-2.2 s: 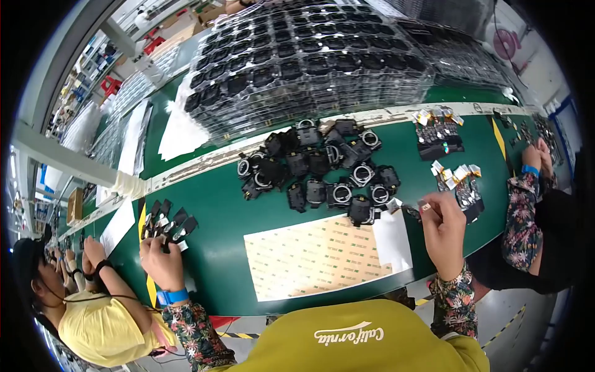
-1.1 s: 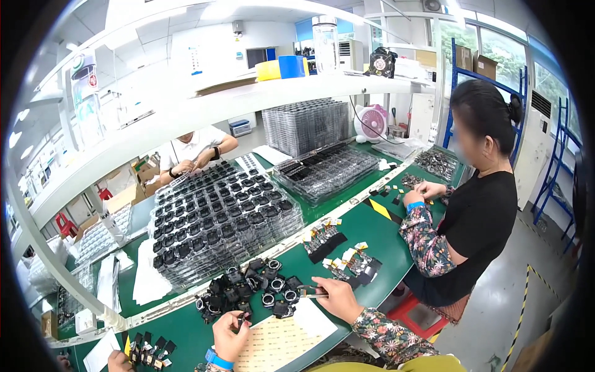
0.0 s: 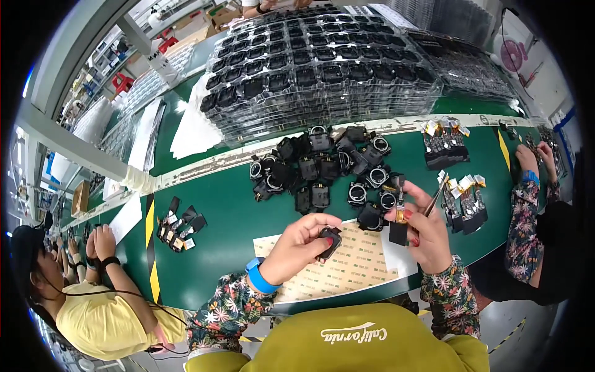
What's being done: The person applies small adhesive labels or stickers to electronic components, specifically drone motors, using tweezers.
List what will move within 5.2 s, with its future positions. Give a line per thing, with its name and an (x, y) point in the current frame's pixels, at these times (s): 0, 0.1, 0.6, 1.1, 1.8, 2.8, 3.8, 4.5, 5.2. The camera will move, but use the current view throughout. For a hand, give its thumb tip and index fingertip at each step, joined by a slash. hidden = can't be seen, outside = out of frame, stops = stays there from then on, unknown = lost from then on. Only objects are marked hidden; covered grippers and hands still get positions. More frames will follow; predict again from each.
metal tweezers: (435, 195) (429, 200) (411, 233) (379, 275) (374, 290) (356, 290) (349, 293) (354, 286) (352, 288)
black plastic housing: (328, 243) (327, 243) (326, 244) (332, 258) (335, 246) (337, 252) stops
circuit board with battery and black flap: (399, 214) (394, 221) (373, 238) (359, 248) (368, 254) (362, 256) stops
left hand: (328, 244)/(340, 222) (328, 243)/(338, 223) (329, 244)/(342, 217) (337, 263)/(358, 244) (331, 251)/(345, 228) (331, 265)/(345, 253) (330, 266)/(342, 255) (330, 259)/(338, 254) (331, 261)/(336, 250)
right hand: (405, 209)/(400, 184) (400, 218)/(391, 194) (378, 246)/(369, 221) (375, 248)/(361, 234) (372, 269)/(352, 254) (372, 270)/(345, 257) stops

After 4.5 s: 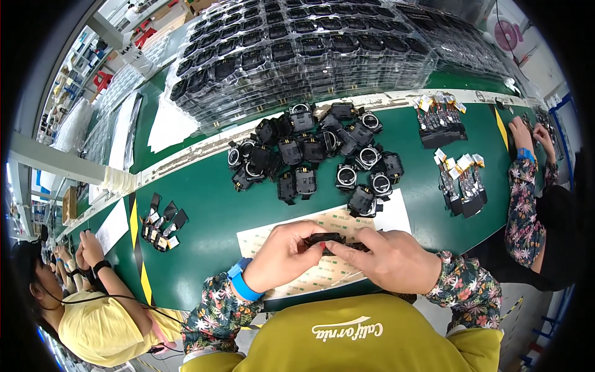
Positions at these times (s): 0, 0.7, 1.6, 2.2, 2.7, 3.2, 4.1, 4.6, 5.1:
metal tweezers: (348, 278) (345, 280) (434, 211) (414, 228) (415, 220) (408, 216) (402, 242) (392, 293) (343, 217)
black plastic housing: (324, 241) (328, 241) (340, 260) (343, 251) (339, 251) (338, 222) (337, 223) (337, 221) (334, 226)
circuit board with battery and black flap: (355, 246) (352, 248) (358, 280) (365, 268) (364, 271) (361, 225) (365, 222) (353, 235) (359, 225)
small tan adhesive sticker: hidden hidden hidden hidden (390, 265) (346, 238) (344, 231) stops
left hand: (320, 249)/(329, 242) (321, 251)/(326, 239) (340, 267)/(348, 258) (336, 257)/(344, 249) (336, 257)/(345, 249) (341, 230)/(340, 222) stops
right hand: (364, 260)/(334, 247) (367, 264)/(335, 246) (416, 223)/(408, 234) (402, 244)/(396, 240) (405, 242)/(395, 241) (391, 220)/(384, 208) (375, 240)/(371, 229) (362, 256)/(353, 252) (352, 228)/(360, 215)

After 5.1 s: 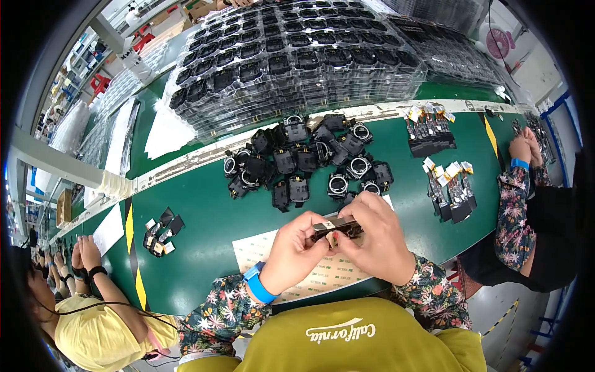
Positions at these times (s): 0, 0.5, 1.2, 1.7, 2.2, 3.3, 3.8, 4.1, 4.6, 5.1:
metal tweezers: (335, 223) (344, 250) (442, 195) (424, 189) (424, 193) (347, 279) (341, 277) (339, 279) (339, 280) (329, 284)
black plastic housing: (325, 232) (304, 236) (136, 242) hidden hidden hidden hidden hidden hidden hidden
black plastic housing: (350, 200) (350, 200) (350, 200) (350, 200) (339, 214) (321, 237) (326, 237) stops
black plastic housing: (337, 185) (337, 185) (337, 185) (337, 185) (331, 184) (317, 204) stops
circuit board with battery and black flap: (350, 231) (331, 238) (148, 236) hidden hidden hidden hidden hidden hidden hidden
circuit board with battery and black flap: hidden (431, 199) (434, 185) (436, 178) (430, 184) (343, 236) (348, 237) stops
small tan adhesive sticker: (331, 238) (307, 239) hidden hidden hidden hidden hidden hidden hidden hidden
left hand: (329, 239)/(330, 229) (306, 240)/(306, 227) (143, 247)/(139, 245) (326, 207)/(344, 192) (331, 228)/(355, 217) (322, 247)/(335, 230) (321, 250)/(331, 234) (324, 250)/(333, 234) (324, 248)/(333, 237) (323, 244)/(331, 237)
right hand: (343, 233)/(350, 221) (344, 242)/(347, 227) (439, 190)/(440, 191) (433, 194)/(440, 191) (433, 197)/(437, 193) (358, 257)/(338, 243) (362, 262)/(337, 240) (360, 262)/(334, 240) (357, 264)/(334, 240) (352, 266)/(336, 244)

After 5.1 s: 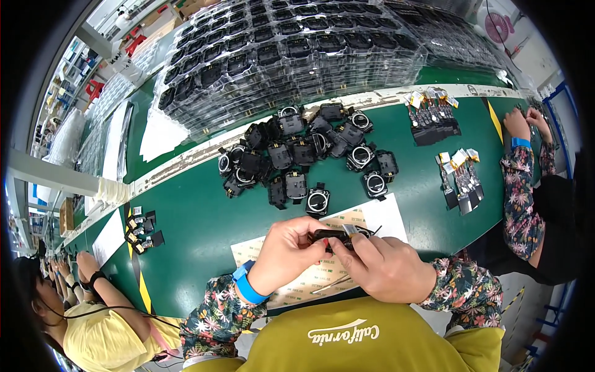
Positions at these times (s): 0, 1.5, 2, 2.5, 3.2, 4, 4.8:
metal tweezers: (333, 284) (412, 207) (400, 201) (414, 184) (404, 225) (403, 229) (374, 305)
black plastic housing: (330, 237) (331, 239) (346, 252) (350, 250) (330, 220) (333, 223) (332, 224)
circuit board with battery and black flap: (354, 238) (354, 260) (358, 274) (360, 276) (351, 225) (354, 228) (350, 234)
small tan adhesive sticker: hidden (357, 215) (357, 215) (353, 205) (335, 232) stops
left hand: (325, 242)/(333, 234) (328, 245)/(338, 237) (336, 255)/(351, 248) (341, 253)/(356, 248) (325, 229)/(336, 217) stops
right hand: (356, 264)/(339, 242) (396, 208)/(388, 207) (388, 202)/(378, 200) (398, 184)/(385, 184) (380, 224)/(371, 218) (378, 227)/(370, 223) (349, 268)/(354, 262)

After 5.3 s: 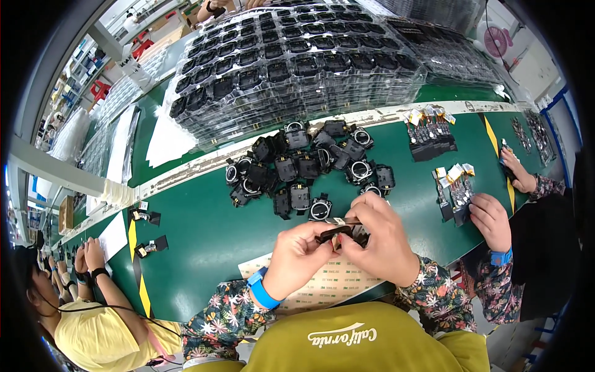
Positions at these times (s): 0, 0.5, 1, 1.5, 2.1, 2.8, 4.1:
metal tweezers: (345, 221) (347, 235) (384, 229) (382, 234) (383, 220) (424, 201) (341, 274)
black plastic housing: (333, 233) (317, 236) (163, 262) (157, 254) hidden hidden hidden
black plastic housing: (369, 249) (369, 249) (369, 249) (369, 249) (369, 249) (369, 246) (324, 249)
circuit board with battery and black flap: (357, 238) (339, 252) (184, 260) (169, 252) hidden hidden hidden
circuit board with battery and black flap: hidden hidden hidden hidden (419, 196) (426, 203) (350, 248)
bunch of housings with attached circuit boards: (149, 232) (149, 232) (149, 232) (152, 230) (138, 236) (137, 243) (137, 243)
left hand: (331, 241)/(337, 229) (311, 244)/(320, 232) (160, 268)/(155, 258) (142, 232)/(139, 210) (129, 238)/(126, 233) (362, 258)/(376, 244) (326, 261)/(329, 241)
right hand: (347, 238)/(354, 222) (340, 248)/(348, 230) (379, 230)/(381, 225) (379, 234)/(381, 229) (383, 227)/(384, 221) (424, 214)/(433, 208) (361, 266)/(339, 253)

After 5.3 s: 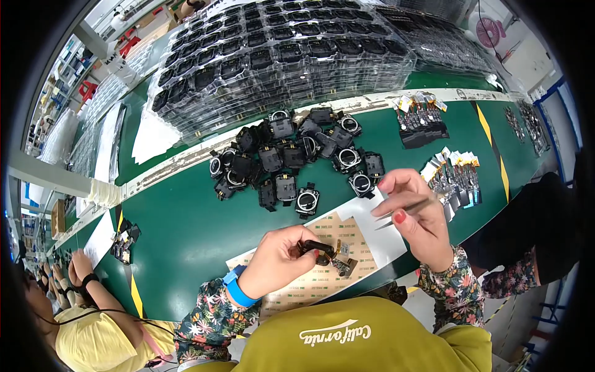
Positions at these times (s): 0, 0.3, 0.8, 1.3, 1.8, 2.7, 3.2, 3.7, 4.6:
metal tweezers: (402, 212) (397, 207) (391, 204) (396, 217) (397, 236) (345, 218) (371, 218) (418, 199) (414, 189)
black plastic housing: (316, 248) (333, 260) (347, 261) (331, 226) (332, 226) (331, 229) (231, 226) (134, 250) (141, 252)
circuit board with battery and black flap: (342, 264) (354, 279) (361, 277) (360, 243) (361, 239) (356, 234) (265, 235) (145, 235) (147, 233)
circuit board with battery and black flap: hidden hidden hidden hidden hidden hidden (431, 200) (431, 191) (405, 208)
small tan adhesive sticker: hidden (350, 223) (349, 225) (334, 238) (334, 236) (332, 237) hidden hidden hidden
left hand: (312, 255)/(318, 251) (330, 264)/(340, 256) (341, 264)/(350, 256) (320, 237)/(334, 226) (327, 236)/(335, 227) (328, 237)/(336, 228) (236, 231)/(234, 226) (139, 252)/(137, 248) (290, 205)/(300, 187)
right hand: (394, 212)/(378, 205) (388, 209)/(379, 210) (381, 205)/(372, 201) (386, 216)/(375, 211) (372, 233)/(364, 226) (346, 233)/(352, 217) (363, 225)/(369, 214) (434, 200)/(437, 190) (408, 188)/(405, 181)

